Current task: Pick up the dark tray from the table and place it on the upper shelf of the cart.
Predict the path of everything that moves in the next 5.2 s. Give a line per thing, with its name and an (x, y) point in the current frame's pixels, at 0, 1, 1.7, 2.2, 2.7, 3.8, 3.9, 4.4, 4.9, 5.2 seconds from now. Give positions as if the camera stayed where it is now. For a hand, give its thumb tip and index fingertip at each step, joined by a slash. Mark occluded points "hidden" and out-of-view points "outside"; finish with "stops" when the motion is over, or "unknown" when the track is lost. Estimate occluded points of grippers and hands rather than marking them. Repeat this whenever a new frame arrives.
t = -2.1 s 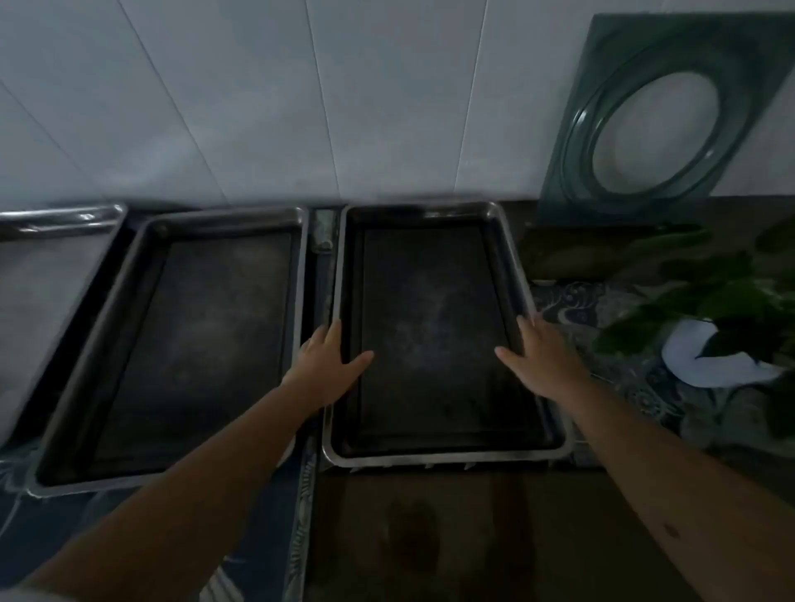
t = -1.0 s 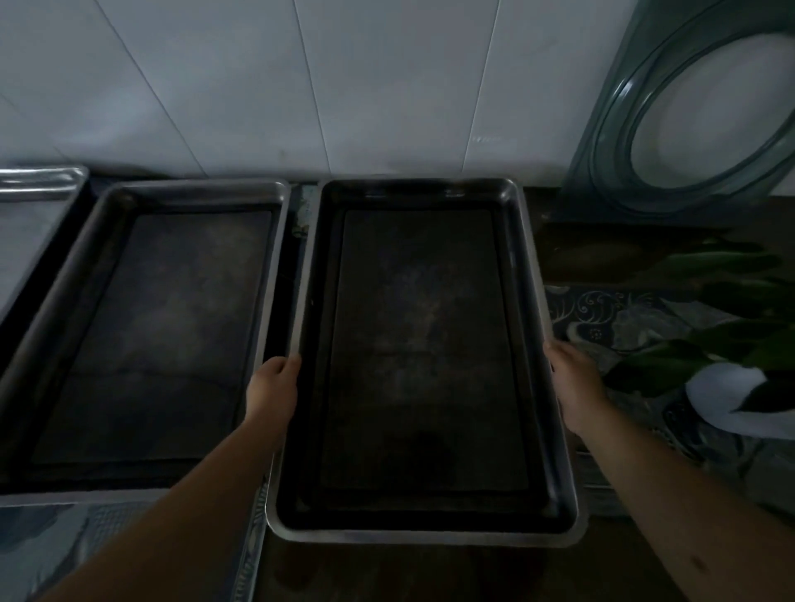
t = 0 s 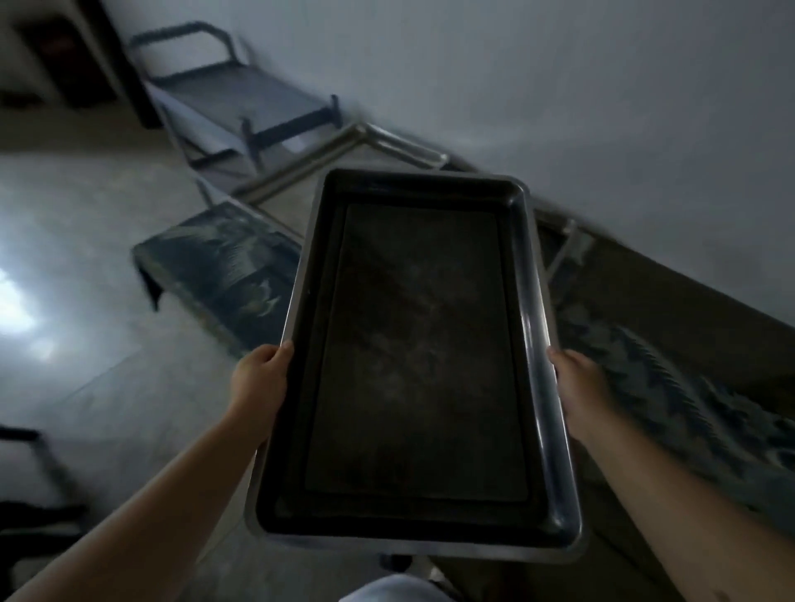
dark metal tray: (420, 348) outside outside outside outside (144, 76) (157, 74) (189, 80) (199, 84) (200, 81)
left hand: (288, 342)/(298, 363) outside outside outside outside (92, 68)/(95, 81) (104, 68)/(107, 81) (137, 79)/(142, 90) (146, 81)/(152, 91) (154, 82)/(160, 92)
right hand: (547, 351)/(539, 362) (155, 316)/(164, 338) (92, 242)/(99, 259) (62, 175)/(64, 191) (98, 134)/(103, 151) (215, 90)/(207, 95) (226, 86)/(220, 91) (253, 89)/(251, 97) (264, 94)/(265, 105) (264, 89)/(265, 97)

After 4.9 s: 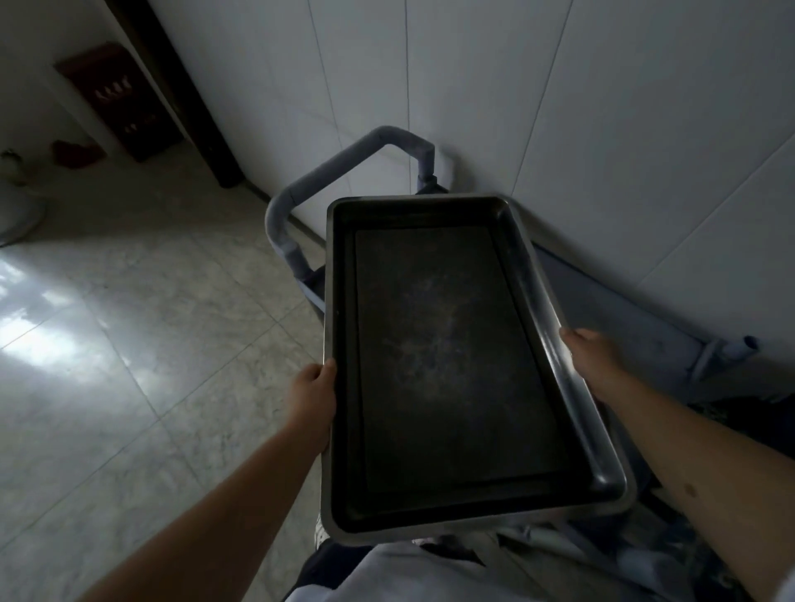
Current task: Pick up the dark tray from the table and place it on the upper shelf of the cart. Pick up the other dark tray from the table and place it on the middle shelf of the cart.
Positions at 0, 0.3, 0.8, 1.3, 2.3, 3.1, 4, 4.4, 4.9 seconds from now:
dark metal tray: (447, 354) (449, 347) (443, 346) (454, 333) (489, 321) (498, 308) (628, 405) stops
left hand: (333, 360)/(345, 378) (350, 360)/(359, 373) (345, 348)/(350, 355) (369, 364)/(375, 370) (453, 389)/(452, 405) (451, 390)/(444, 392) (375, 467)/(419, 379) outside unknown
right hand: (560, 327)/(562, 352) (561, 317)/(572, 344) (577, 475)/(580, 477) (605, 444)/(590, 446) (672, 372)/(667, 394) (611, 381)/(647, 385) (398, 508)/(504, 488) outside unknown

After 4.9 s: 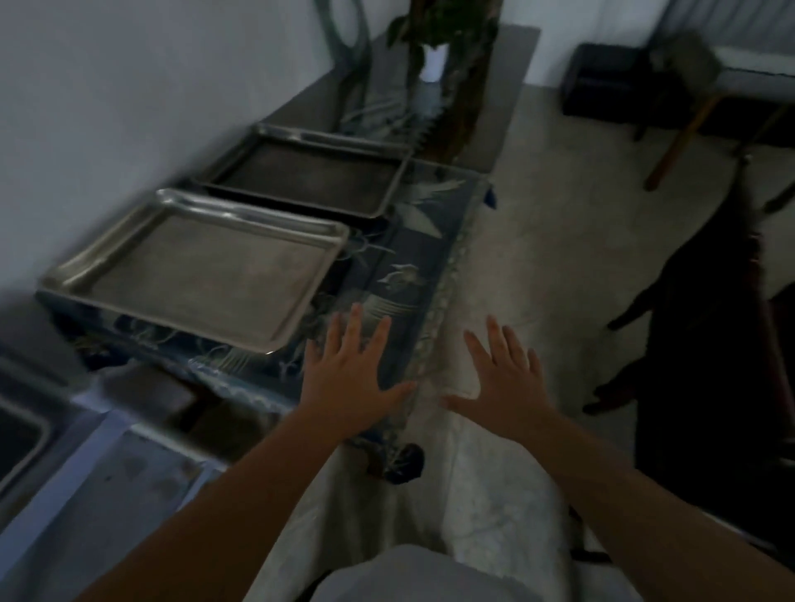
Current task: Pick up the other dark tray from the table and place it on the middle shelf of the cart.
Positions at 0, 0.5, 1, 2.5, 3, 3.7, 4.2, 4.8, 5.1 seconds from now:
dark metal tray: (308, 174) (308, 174) (308, 174) (308, 174) (320, 175) (318, 180) (339, 169) (355, 195) (389, 249)
left hand: (417, 381)/(384, 313) (523, 293)/(492, 250) (542, 215)/(519, 187) (374, 177)/(344, 190) (323, 199)/(326, 214) (311, 208)/(328, 218) (338, 198)/(354, 211) (405, 227)/(418, 237) (480, 283)/(488, 280)
right hand: (438, 394)/(470, 326) (538, 316)/(565, 277) (558, 235)/(574, 213) (390, 144)/(370, 143) (357, 141)/(362, 146) (355, 142)/(356, 153) (374, 124)/(386, 138) (371, 142)/(385, 145) (377, 179)/(389, 186)

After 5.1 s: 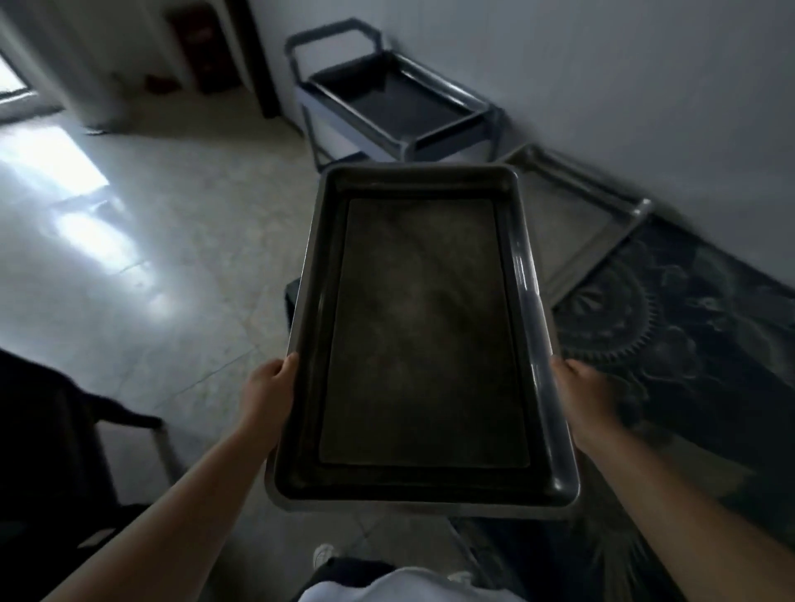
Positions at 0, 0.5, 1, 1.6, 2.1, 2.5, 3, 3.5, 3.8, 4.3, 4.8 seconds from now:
dark metal tray: (422, 325) (179, 332) (115, 308) (140, 221) (170, 186) (226, 178) (258, 163) (302, 172) (323, 182) (337, 187) (344, 189)
left hand: (293, 354)/(300, 384) (51, 408)/(75, 433) outside/(24, 409) (49, 271)/(63, 288) (104, 197)/(103, 214) (174, 174)/(167, 189) (221, 157)/(212, 170) (273, 164)/(263, 171) (290, 174)/(281, 182) (300, 179)/(295, 190) (306, 182)/(304, 192)
right hand: (551, 359)/(550, 388) (323, 310)/(329, 335) (250, 279)/(256, 299) (244, 217)/(249, 235) (250, 213)/(243, 223) (283, 214)/(280, 227) (297, 206)/(284, 212) (328, 214)/(315, 221) (348, 221)/(337, 226) (365, 222)/(360, 233) (380, 217)/(375, 228)

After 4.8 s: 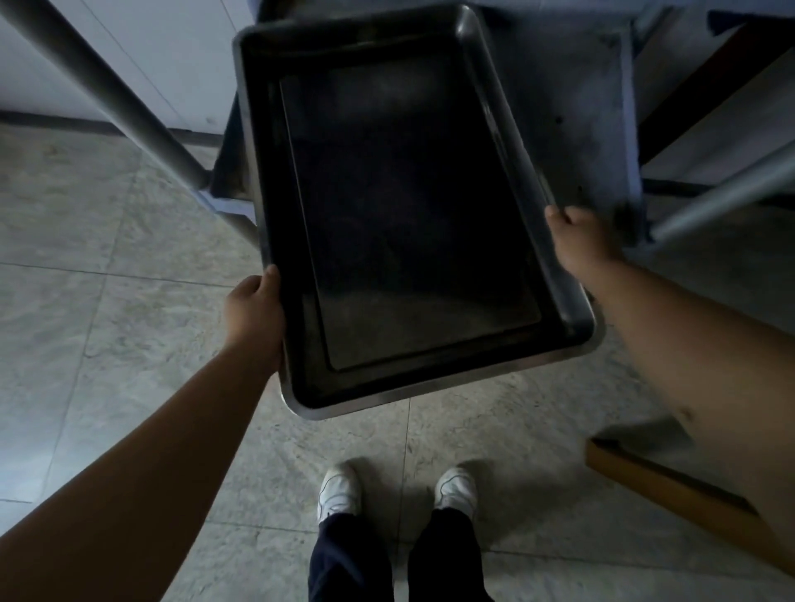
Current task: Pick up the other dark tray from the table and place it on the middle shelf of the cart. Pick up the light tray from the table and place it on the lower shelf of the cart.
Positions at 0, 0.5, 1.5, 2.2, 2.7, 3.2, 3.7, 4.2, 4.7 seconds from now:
dark metal tray: (400, 205) (407, 195) (396, 147) (408, 117) (413, 90) (410, 96) (427, 157) stops
left hand: (270, 264)/(287, 293) (292, 265)/(313, 278) (383, 268)/(395, 270) (426, 208)/(426, 216) (458, 190)/(459, 205) (464, 192)/(457, 205) (492, 298)/(429, 192) unknown
right hand: (550, 205)/(551, 240) (537, 342)/(523, 349) (595, 202)/(579, 213) (599, 248)/(588, 268) (597, 219)/(588, 225) (599, 201)/(580, 211) (535, 315)/(586, 227) unknown

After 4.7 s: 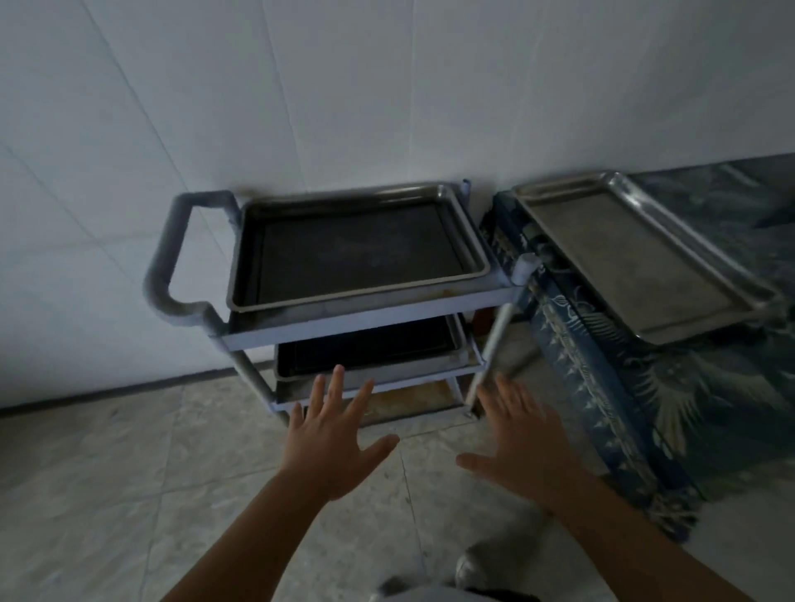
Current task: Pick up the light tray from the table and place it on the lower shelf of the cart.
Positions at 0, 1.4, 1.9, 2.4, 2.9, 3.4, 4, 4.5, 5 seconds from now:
light silver metal tray: (643, 257) (643, 257) (643, 257) (643, 257) (643, 252) (648, 254) (709, 270) (709, 314) outside
left hand: (395, 437)/(368, 374) outside (784, 346)/(734, 305) (694, 303)/(644, 289) (602, 298)/(592, 315) (595, 293)/(610, 305) (674, 335)/(687, 355) (728, 436)/(746, 453) outside
right hand: (459, 453)/(482, 380) outside outside (776, 288)/(763, 259) (733, 253)/(731, 261) (733, 254)/(731, 267) outside (789, 279)/outside (705, 445)/(713, 458)

